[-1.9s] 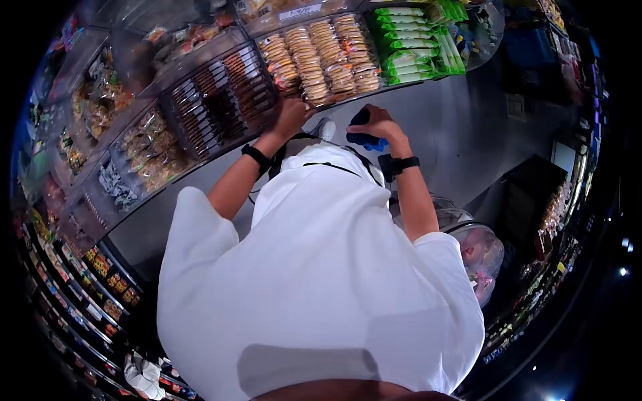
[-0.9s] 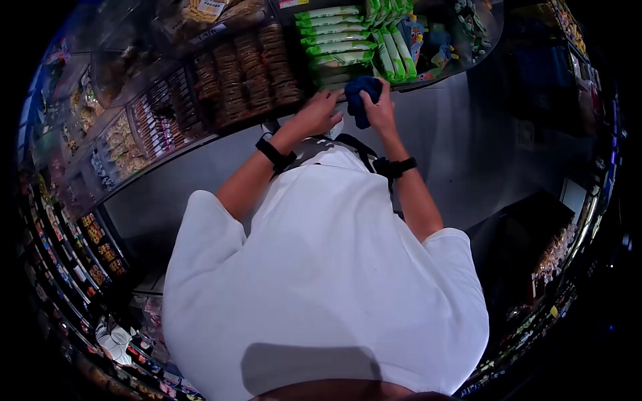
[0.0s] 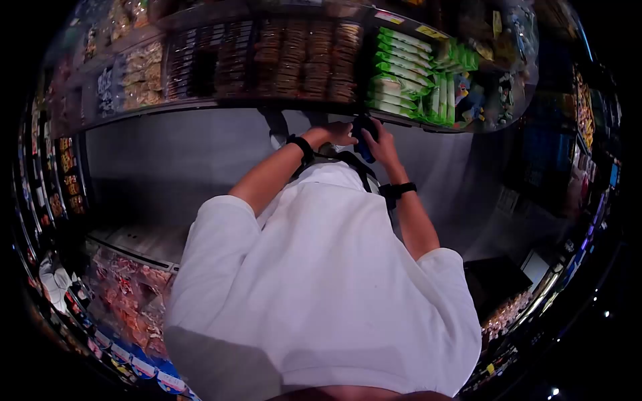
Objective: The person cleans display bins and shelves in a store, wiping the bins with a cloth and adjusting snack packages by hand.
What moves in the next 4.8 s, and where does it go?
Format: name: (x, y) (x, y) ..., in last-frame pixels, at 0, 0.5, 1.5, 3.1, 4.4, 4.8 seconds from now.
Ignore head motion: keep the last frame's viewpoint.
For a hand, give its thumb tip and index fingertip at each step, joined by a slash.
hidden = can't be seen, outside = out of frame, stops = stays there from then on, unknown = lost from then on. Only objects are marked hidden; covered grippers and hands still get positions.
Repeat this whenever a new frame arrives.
blue cleaning cloth: (363, 134) (233, 145) (140, 241) (140, 286) (131, 306) (127, 301)
left hand: (360, 142)/(357, 128) (233, 150)/(226, 133) (155, 252)/(150, 255) (142, 279)/(138, 284) (132, 313)/(138, 317) (123, 292)/(124, 299)
right hand: (364, 130)/(369, 118) (227, 143)/(241, 133) (134, 232)/(128, 228) (83, 342)/(89, 340) (84, 333)/(84, 337) (85, 336)/(84, 340)

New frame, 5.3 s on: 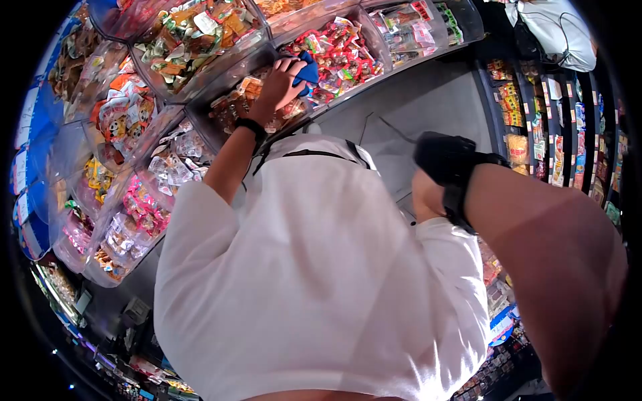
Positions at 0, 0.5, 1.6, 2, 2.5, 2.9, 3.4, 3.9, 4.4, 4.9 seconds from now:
blue cleaning cloth: (306, 72) (298, 66) (298, 79) (297, 80) (285, 63) (274, 70) (344, 4) (289, 27) (288, 25) (291, 22)
left hand: (303, 82)/(305, 63) (302, 86)/(307, 71) (292, 95)/(304, 83) (287, 88)/(295, 73) (277, 78)/(283, 64) (274, 84)/(266, 66) (252, 52)/(246, 43) (440, 80)/(407, 29) (406, 257)/(369, 236) (454, 228)/(435, 219)
right hand: (538, 165)/(595, 137) (511, 132)/(572, 92) (485, 188)/(603, 138) unknown

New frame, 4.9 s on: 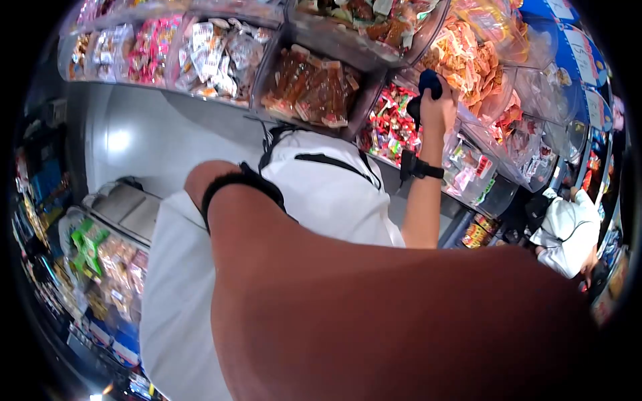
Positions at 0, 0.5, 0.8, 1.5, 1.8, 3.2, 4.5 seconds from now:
blue cleaning cloth: (427, 87) (427, 88) (429, 89) (434, 93) (415, 79) (428, 25) (344, 33)
left hand: (427, 360)/(422, 348) (412, 359)/(402, 344) outside/(332, 397) unknown
right hand: (429, 89)/(440, 76) (429, 90)/(439, 77) (430, 92)/(442, 80) (432, 94)/(444, 82) (415, 82)/(427, 69) (432, 22)/(445, 13) (341, 43)/(359, 28)

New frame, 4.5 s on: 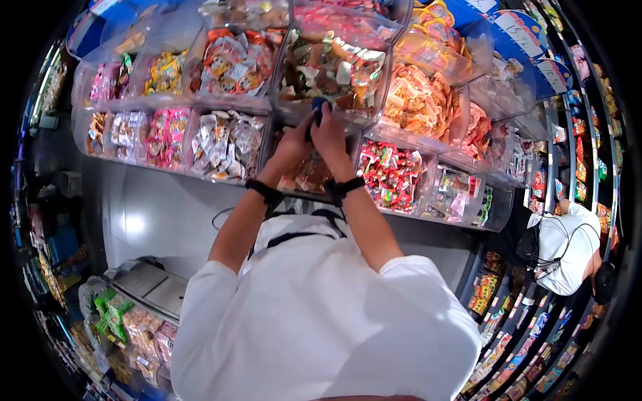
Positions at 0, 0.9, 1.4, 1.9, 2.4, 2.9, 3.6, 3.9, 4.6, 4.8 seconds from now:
blue cleaning cloth: (317, 110) (299, 103) (263, 60) (284, 35) (279, 80) (270, 56) (284, 35) (274, 64) (322, 114) (342, 120)
left hand: (316, 141)/(315, 111) (309, 143)/(297, 101) (252, 90)/(252, 62) (276, 64)/(272, 43) (282, 64)/(272, 41) (272, 98)/(274, 74) (291, 63)/(284, 41) (275, 105)/(281, 78) (306, 135)/(315, 110) (322, 145)/(337, 116)
right hand: (317, 119)/(328, 103) (302, 101)/(308, 108) (265, 61)/(278, 60) (281, 41)/(299, 34) (274, 34)/(287, 26) (268, 54)/(279, 49) (282, 28)/(290, 26) (270, 61)/(280, 58) (318, 111)/(336, 109) (343, 118)/(357, 119)

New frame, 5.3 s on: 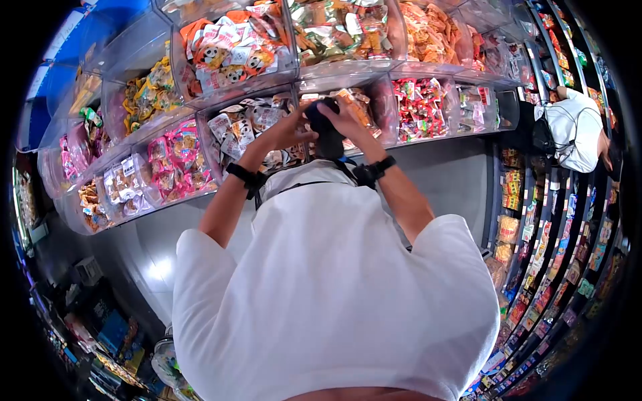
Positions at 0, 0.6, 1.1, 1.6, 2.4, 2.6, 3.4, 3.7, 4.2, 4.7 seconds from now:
blue cleaning cloth: (324, 123) (297, 124) (300, 110) (308, 98) (305, 121) (298, 105) (370, 126) (395, 99) (393, 95) (392, 88)
left hand: (317, 137)/(311, 102) (291, 133)/(293, 114) (288, 110)/(292, 101) (293, 99)/(306, 85) (287, 122)/(303, 112) (285, 109)/(298, 97) (357, 137)/(358, 124) (389, 107)/(382, 98) (387, 91)/(386, 88) (384, 98)/(389, 85)
right hand: (319, 105)/(328, 96) (295, 105)/(305, 103) (297, 101)/(307, 100) (310, 92)/(317, 88) (292, 138)/(310, 114) (287, 120)/(303, 99) (369, 138)/(375, 116) (397, 109)/(401, 90) (394, 99)/(396, 84) (391, 96)/(393, 78)

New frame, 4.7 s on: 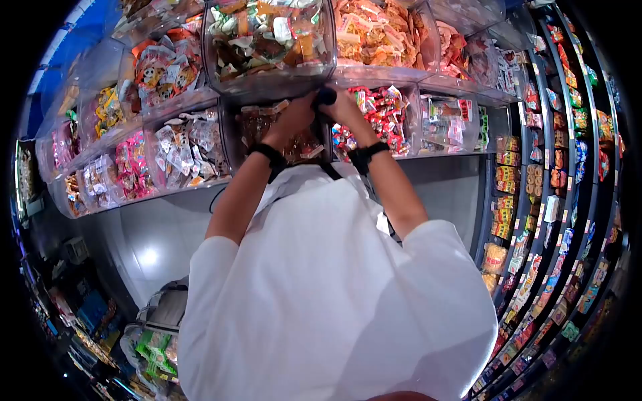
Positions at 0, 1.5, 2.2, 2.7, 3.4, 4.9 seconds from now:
blue cleaning cloth: (323, 99) (324, 163) (321, 180) (424, 148) (418, 138) (430, 96)
left hand: (310, 111)/(320, 95) (314, 167)/(323, 158) (310, 183)/(319, 171) (412, 143)/(414, 141) (414, 130)/(407, 128) (431, 101)/(422, 85)
right hand: (320, 108)/(327, 87) (322, 172)/(330, 148) (322, 191)/(331, 167) (430, 154)/(440, 136) (424, 141)/(423, 125) (602, 166)/(604, 138)

